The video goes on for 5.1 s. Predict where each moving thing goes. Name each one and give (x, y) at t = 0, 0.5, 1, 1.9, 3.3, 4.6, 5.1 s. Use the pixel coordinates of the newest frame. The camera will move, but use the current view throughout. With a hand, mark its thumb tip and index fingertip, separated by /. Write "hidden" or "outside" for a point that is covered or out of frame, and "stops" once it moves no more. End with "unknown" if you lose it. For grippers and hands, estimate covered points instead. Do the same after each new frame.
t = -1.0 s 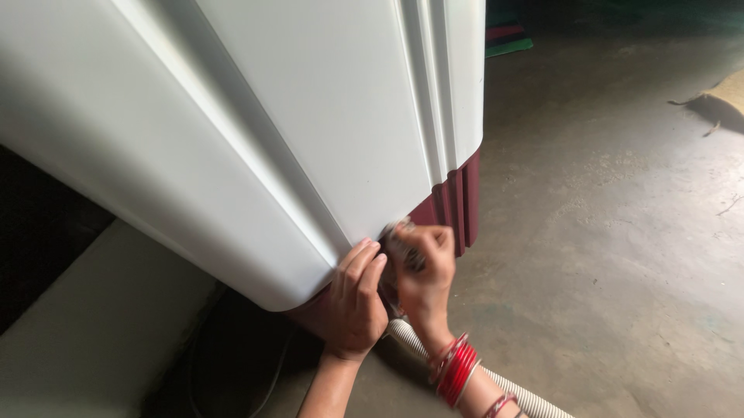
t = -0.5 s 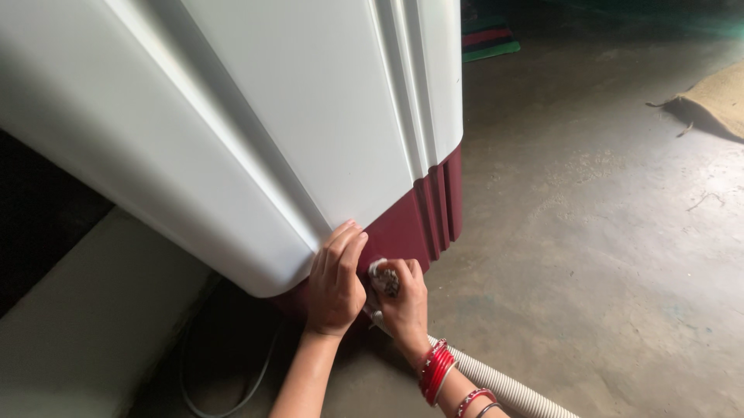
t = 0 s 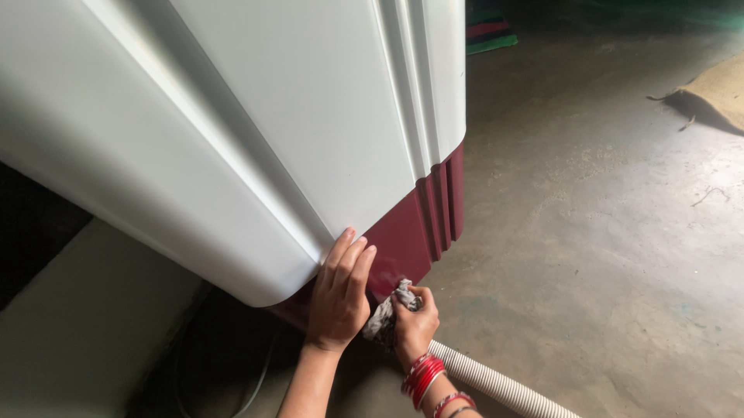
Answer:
grey patterned cleaning cloth: (393, 309) (380, 294) (412, 292) (389, 257) (334, 281) (377, 328) (291, 216)
left hand: (357, 265)/(369, 245) (363, 268)/(371, 249) (362, 257)/(374, 244) (369, 264)/(374, 247) (329, 294)/(324, 272) (375, 334)/(377, 329) (294, 240)/(291, 227)
right hand: (396, 291)/(409, 286) (373, 295)/(380, 289) (432, 268)/(440, 266) (383, 265)/(394, 251) (329, 286)/(332, 268) (379, 330)/(371, 317) (298, 229)/(289, 211)

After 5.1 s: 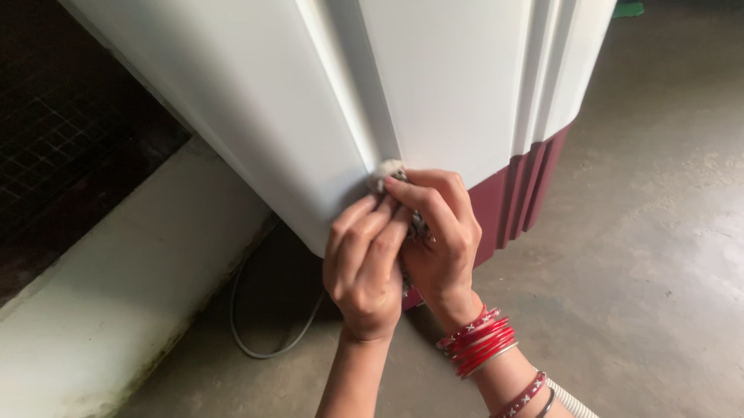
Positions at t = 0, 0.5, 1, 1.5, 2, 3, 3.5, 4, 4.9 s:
grey patterned cleaning cloth: (401, 197) (420, 294) (394, 233) (414, 305) (362, 270) (339, 279) (296, 272) (329, 271) (373, 265)
left hand: (402, 226)/(403, 211) (426, 318)/(426, 319) (403, 255)/(402, 245) (409, 316)/(410, 306) (365, 291)/(361, 284) (338, 305)/(324, 293) (311, 294)/(295, 286) (340, 295)/(318, 288) (383, 288)/(366, 284)
right hand: (401, 213)/(401, 192) (427, 311)/(421, 296) (390, 246)/(393, 226) (412, 311)/(413, 296) (358, 292)/(348, 265) (337, 314)/(318, 287) (325, 301)/(309, 291) (342, 313)/(323, 301) (380, 299)/(371, 287)

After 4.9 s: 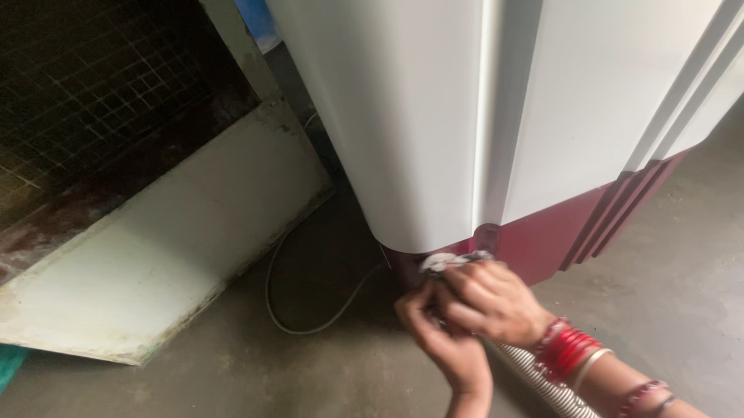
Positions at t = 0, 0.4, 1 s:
grey patterned cleaning cloth: (448, 269) (380, 284) (452, 281)
left hand: (453, 295)/(435, 288) (357, 307)/(359, 290) (436, 317)/(425, 309)
right hand: (452, 308)/(446, 294) (365, 319)/(355, 302) (444, 328)/(437, 313)

